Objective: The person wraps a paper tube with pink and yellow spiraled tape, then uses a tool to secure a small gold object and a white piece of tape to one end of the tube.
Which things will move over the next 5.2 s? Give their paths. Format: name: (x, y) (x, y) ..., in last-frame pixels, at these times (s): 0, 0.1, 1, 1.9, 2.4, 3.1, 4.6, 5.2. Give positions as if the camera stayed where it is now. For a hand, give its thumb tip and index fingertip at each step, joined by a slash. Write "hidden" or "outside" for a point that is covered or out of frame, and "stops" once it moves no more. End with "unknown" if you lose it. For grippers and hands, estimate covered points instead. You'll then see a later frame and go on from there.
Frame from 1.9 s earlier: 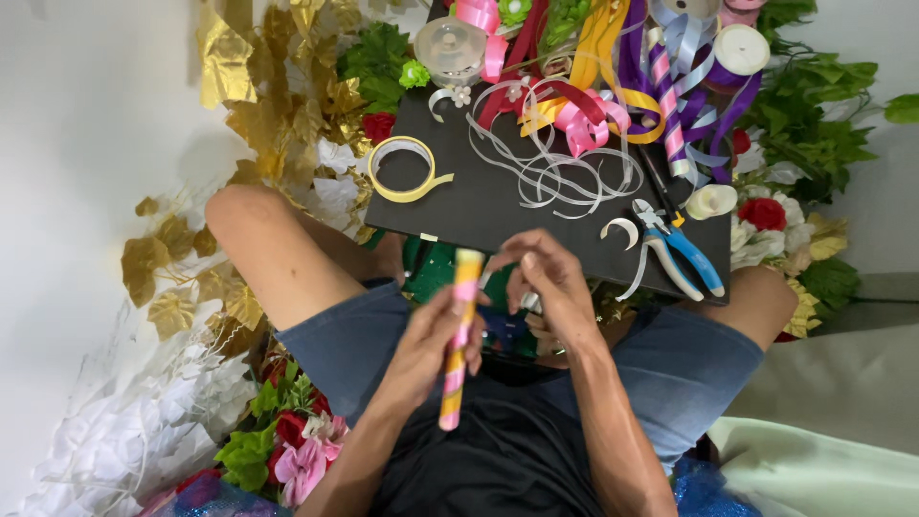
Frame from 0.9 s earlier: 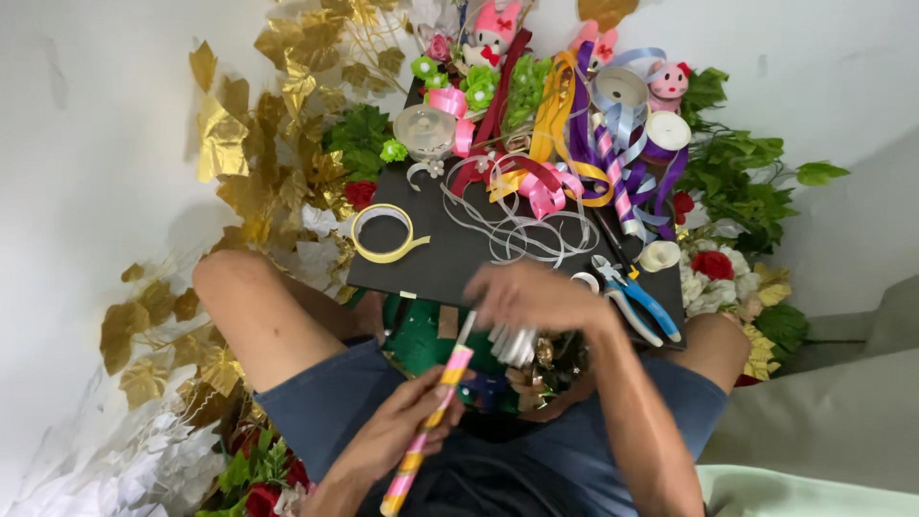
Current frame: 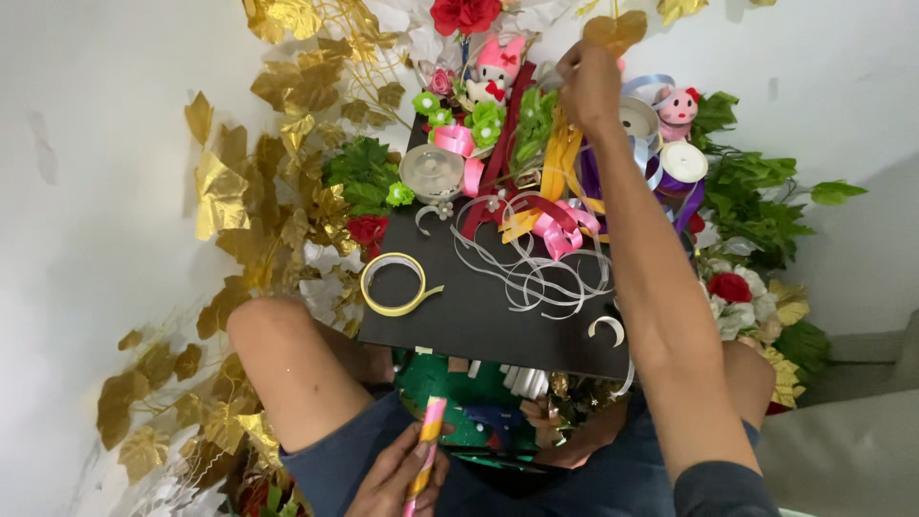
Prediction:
pink and yellow striped tube: (424, 457) (423, 456) (440, 468) (420, 456) (431, 474) (425, 466) (438, 465) (436, 468)
thin olive-gold ribbon strip: hidden hidden (591, 105) (533, 127) (487, 296) (462, 261) stops
left hand: (430, 442)/(454, 426) (428, 441)/(453, 425) (454, 425)/(478, 416) (436, 419)/(453, 404) (451, 424)/(469, 413) (440, 427)/(459, 422) (454, 433)/(472, 426) (452, 437)/(469, 430)
right hand: (563, 69)/(556, 69) (576, 51)/(567, 47) (578, 73)/(588, 92) (521, 116)/(521, 128) (493, 259)/(500, 268) (544, 98)/(538, 96) outside (509, 101)/(514, 107)

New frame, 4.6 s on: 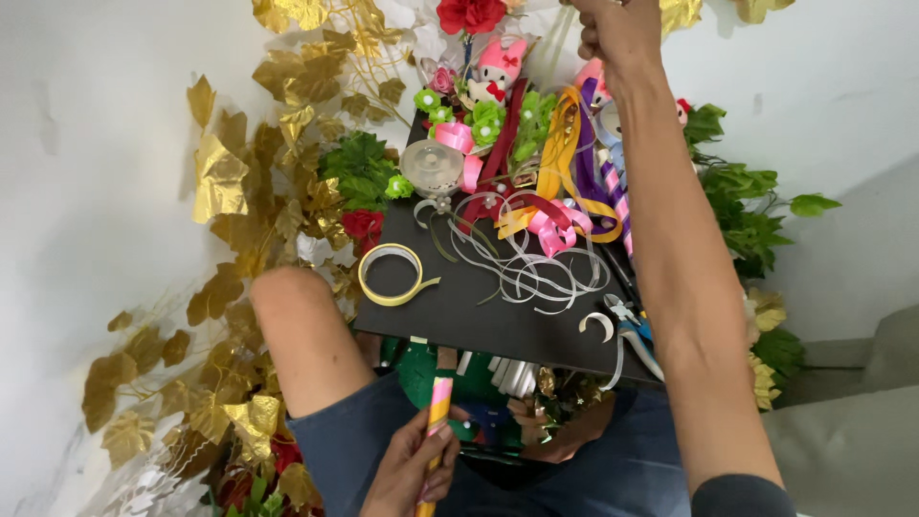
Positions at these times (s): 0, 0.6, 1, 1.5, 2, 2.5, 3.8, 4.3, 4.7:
left hand: (450, 421)/(467, 415) (448, 425)/(465, 419) (455, 425)/(470, 419) (458, 427)/(474, 423) (460, 427)/(475, 423) (453, 431)/(468, 424) (461, 431)/(477, 426) stops
right hand: (575, 3)/outside (515, 100)/(519, 106) (553, 113)/(559, 111) (618, 18)/(608, 42) (582, 12)/(583, 20) (574, 82)/(555, 74) (619, 37)/(610, 39) (626, 7)/(634, 15) (594, 1)/(598, 8)

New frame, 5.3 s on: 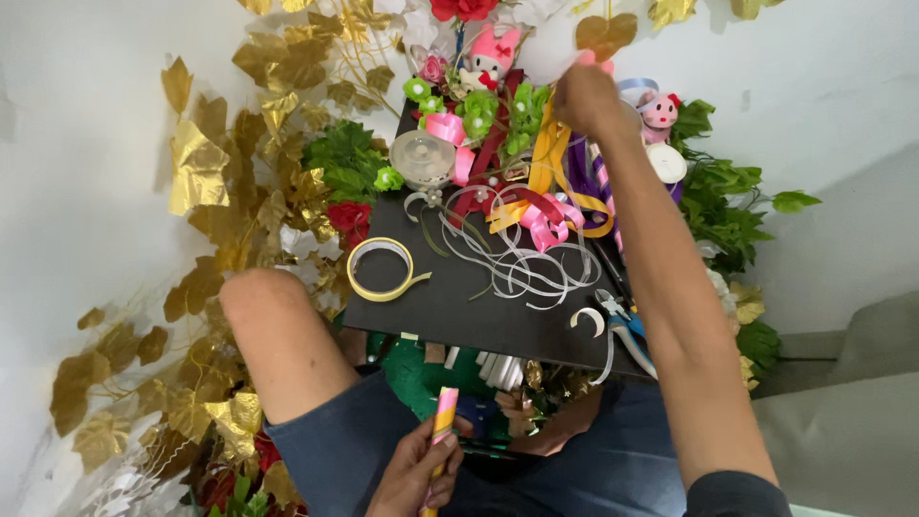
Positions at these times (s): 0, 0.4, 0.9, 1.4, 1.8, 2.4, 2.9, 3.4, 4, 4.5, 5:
pink and yellow striped tube: (438, 460) (439, 462) (442, 463) (440, 460) (440, 462) (441, 464) (436, 465) (441, 466) (433, 443) (459, 431) (456, 435)
thin olive-gold ribbon strip: (454, 248) (454, 248) (454, 248) (454, 248) (454, 248) (454, 248) (454, 248) (451, 246) (509, 227) (494, 389) (503, 419)
left hand: (456, 432)/(470, 428) (457, 432)/(472, 430) (463, 437)/(475, 430) (458, 434)/(472, 430) (457, 433)/(471, 428) (460, 436)/(474, 432) (455, 435)/(468, 432) (464, 429)/(476, 429) (460, 399)/(472, 381) (482, 380)/(483, 388) (486, 392)/(487, 398)
right hand: (569, 111)/(561, 117) (590, 80)/(572, 92) (600, 3)/(616, 12) (580, 102)/(570, 113) (582, 77)/(575, 89) outside/(650, 7) (543, 89)/(527, 66) (453, 216)/(457, 219) (502, 193)/(507, 202) (519, 445)/(518, 434) (505, 466)/(510, 460)

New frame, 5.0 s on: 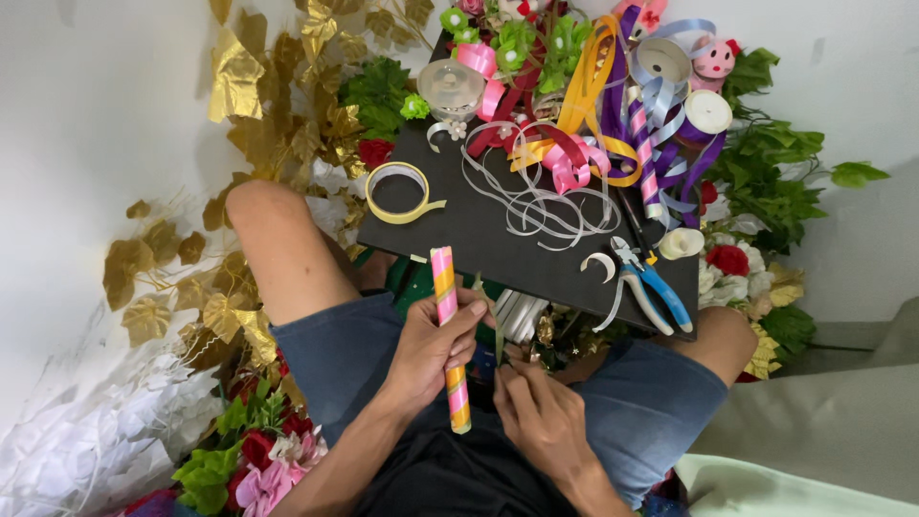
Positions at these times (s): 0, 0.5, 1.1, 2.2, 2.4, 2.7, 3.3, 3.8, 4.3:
pink and yellow striped tube: (451, 340) (455, 343) (471, 342) (513, 410) (514, 414) (511, 418) (515, 426) (512, 433) (498, 418)
thin olive-gold ribbon strip: (498, 333) (497, 338) (493, 351) (520, 377) (519, 374) (520, 368) (519, 367) hidden hidden
left hand: (485, 306)/(485, 311) (493, 322)/(490, 323) (491, 317)/(508, 302) (513, 378)/(524, 317) (514, 374)/(530, 332) (507, 356)/(522, 338) (516, 369)/(522, 349) (515, 367)/(519, 355) (487, 353)/(488, 345)
right hand: (496, 378)/(501, 373) (549, 346)/(538, 358) (545, 340)/(550, 352) (532, 365)/(529, 362) (530, 367)/(527, 363) (529, 365)/(527, 354) (528, 364)/(525, 352) (549, 363)/(539, 356) (562, 338)/(554, 337)

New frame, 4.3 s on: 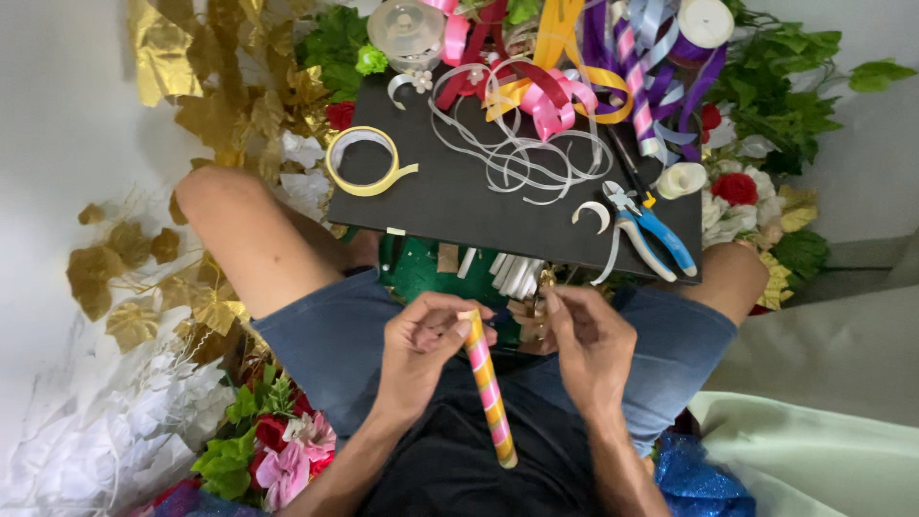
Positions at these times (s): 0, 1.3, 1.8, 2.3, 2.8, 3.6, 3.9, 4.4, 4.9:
pink and yellow striped tube: (490, 389) (397, 382) (419, 392) (424, 393) stops
small pale piece of tape: (395, 231) (388, 229) (408, 319) (413, 322) (422, 316) (419, 324) stops
left hand: (472, 324)/(473, 314) (368, 316)/(375, 307) (403, 326)/(403, 310) (415, 329)/(415, 314) (417, 328)/(418, 311) (423, 333)/(419, 320) (423, 336)/(415, 315) (429, 342)/(417, 320) (428, 343)/(408, 315)
right hand: (551, 298)/(544, 297) (394, 230)/(394, 242) (414, 321)/(418, 321) (424, 321)/(424, 321) (421, 323)/(428, 319) (427, 321)/(429, 322) (463, 307)/(455, 302) (431, 325)/(429, 329) (427, 321)/(425, 329)

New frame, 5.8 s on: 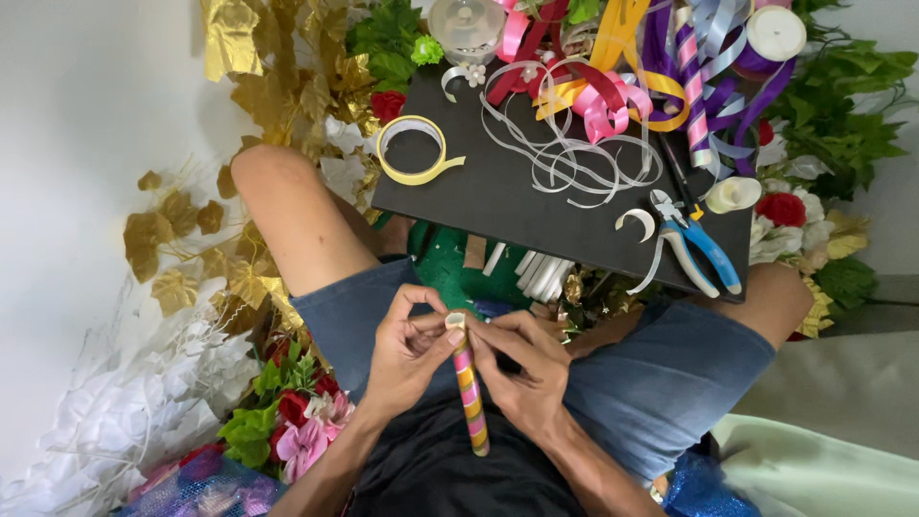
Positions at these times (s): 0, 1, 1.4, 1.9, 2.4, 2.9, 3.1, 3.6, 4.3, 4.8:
pink and yellow striped tube: (468, 385) (482, 398) (486, 348) (661, 116) (653, 62) (638, 78) stops
yellow tape roll: (411, 149) (411, 149) (411, 149) (414, 148) (409, 144) (457, 235) (526, 306) (560, 296) (571, 294) (570, 296)
thin olive-gold ribbon strip: hidden hidden (459, 328) (537, 174) (588, 167) (579, 177) stops
left hand: (460, 330)/(442, 316) (481, 347)/(465, 323) (465, 278)/(446, 260) (435, 155)/(430, 126) (450, 172)/(451, 144) (484, 248)/(485, 228) (547, 297)/(550, 286) (577, 273)/(581, 271) stops
right hand: (471, 333)/(469, 314) (490, 335)/(468, 335) (503, 382)/(490, 321) (674, 183)/(651, 191) (642, 90)/(659, 93) (671, 207)/(673, 193) (645, 293)/(640, 276) (616, 271)/(612, 258) (587, 255)/(590, 248) (575, 254)/(586, 246)

